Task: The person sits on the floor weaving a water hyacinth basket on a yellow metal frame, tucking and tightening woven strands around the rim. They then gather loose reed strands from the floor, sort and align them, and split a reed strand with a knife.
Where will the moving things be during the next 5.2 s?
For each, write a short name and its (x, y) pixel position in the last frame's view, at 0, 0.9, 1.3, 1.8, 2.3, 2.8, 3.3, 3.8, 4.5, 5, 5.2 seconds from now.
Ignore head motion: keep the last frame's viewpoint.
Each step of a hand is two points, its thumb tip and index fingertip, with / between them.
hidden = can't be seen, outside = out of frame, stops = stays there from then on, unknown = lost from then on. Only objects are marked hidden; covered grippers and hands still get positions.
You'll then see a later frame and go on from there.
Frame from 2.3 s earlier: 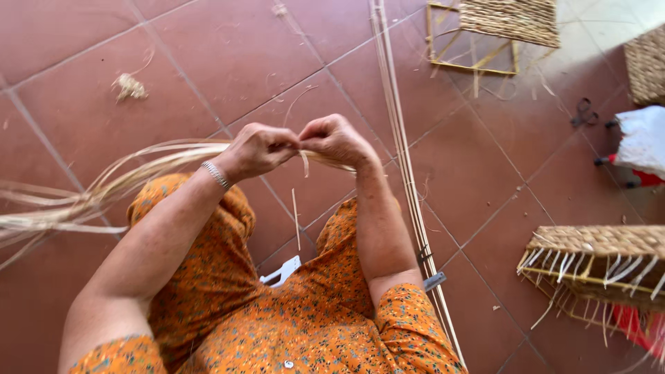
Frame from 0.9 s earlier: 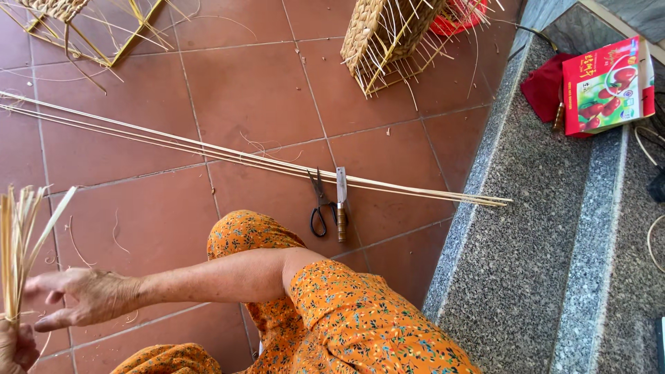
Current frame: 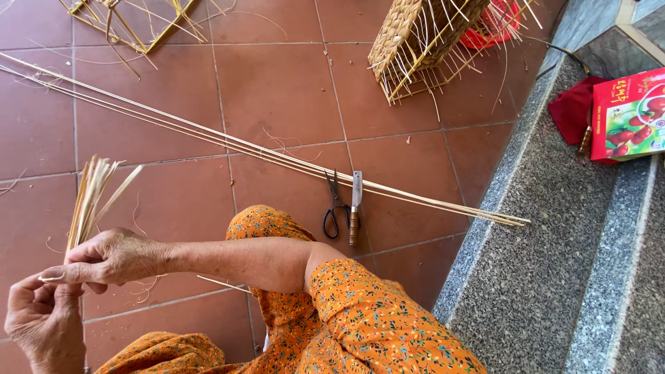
bundle of thin reed strips: (73, 260) (64, 286) (50, 316) (74, 280) (111, 277) (121, 280) (110, 277) (125, 266) (139, 251) (137, 256) (125, 249)
left hand: (74, 281)/(63, 284) (48, 272)/(50, 276) (76, 253)/(76, 255) (78, 232)/(78, 233) (83, 263)/(80, 263) (82, 285)/(83, 292) (88, 287)/(83, 280) (86, 234)/(87, 232) (106, 199)/(99, 207) (110, 196)/(99, 212) (108, 194)/(124, 203)
right hand: (57, 278)/(81, 291) (42, 267)/(32, 259) (14, 290)/(16, 273) (32, 254)/(41, 234) (83, 254)/(82, 244) (99, 262)/(97, 254) (86, 269)/(86, 254) (117, 225)/(101, 221) (121, 186)/(110, 182) (115, 190)/(103, 187) (115, 166)/(103, 162)

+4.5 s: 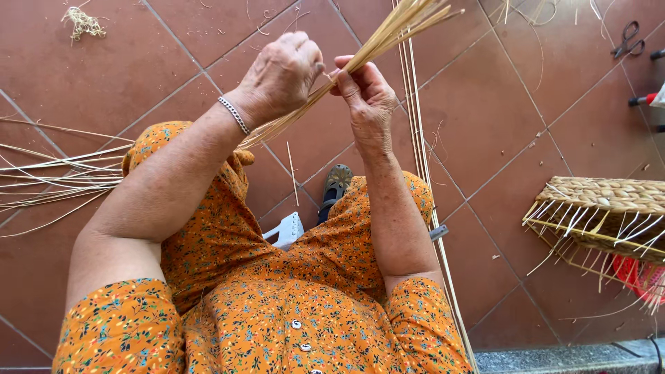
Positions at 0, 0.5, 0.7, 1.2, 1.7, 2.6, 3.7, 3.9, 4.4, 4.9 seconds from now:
bundle of thin reed strips: (286, 118) (280, 119) (282, 108) (246, 89) (224, 95) (204, 99) (262, 103) (264, 102) (234, 41) (234, 41)
wooden-handled knife: (437, 233) (437, 233) (437, 233) (437, 233) (398, 244) (401, 246) (390, 257) (395, 260) (412, 267) (501, 225)
black scissors: (402, 244) (402, 244) (402, 244) (402, 244) (402, 244) (403, 221) (394, 230) stops
long single reed strand: hidden hidden hidden hidden hidden hidden (386, 182) (384, 183) (401, 171) (421, 133)
left hand: (322, 67)/(312, 65) (326, 68)/(305, 66) (329, 67)/(321, 81) (223, 82)/(209, 77) (130, 82)/(134, 80) (150, 107)/(152, 112) (182, 100)/(180, 98) (179, 88)/(177, 85) (210, 64)/(210, 61) (345, 101)/(360, 42)
right hand: (341, 73)/(339, 60) (336, 73)/(333, 59) (358, 58)/(356, 45) (495, 46)/(496, 30) (378, 242)/(375, 240) (377, 218)/(396, 226) (381, 248)/(385, 254) (401, 244)/(395, 249) (428, 251)/(424, 252) (498, 194)/(498, 188)

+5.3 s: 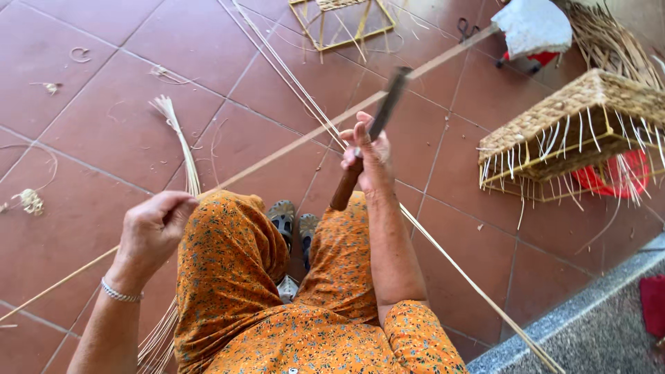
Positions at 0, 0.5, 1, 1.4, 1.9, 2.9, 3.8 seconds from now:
wooden-handled knife: (369, 138) (266, 178) (270, 184) (289, 174) (297, 169) (279, 180) (312, 161)
long single reed strand: (286, 150) (230, 172) (241, 182) (242, 186) (233, 193) (198, 212) (177, 220)
left hand: (193, 203)/(192, 198) (213, 181)/(213, 178) (223, 193)/(221, 193) (195, 218)/(194, 218) (141, 257)/(140, 258) (241, 179)/(237, 182) (145, 236)/(144, 241)
right hand: (362, 125)/(361, 118) (264, 170)/(256, 147) (264, 174)/(258, 164) (285, 164)/(282, 155) (294, 157)/(295, 148) (272, 170)/(273, 159) (310, 148)/(311, 141)

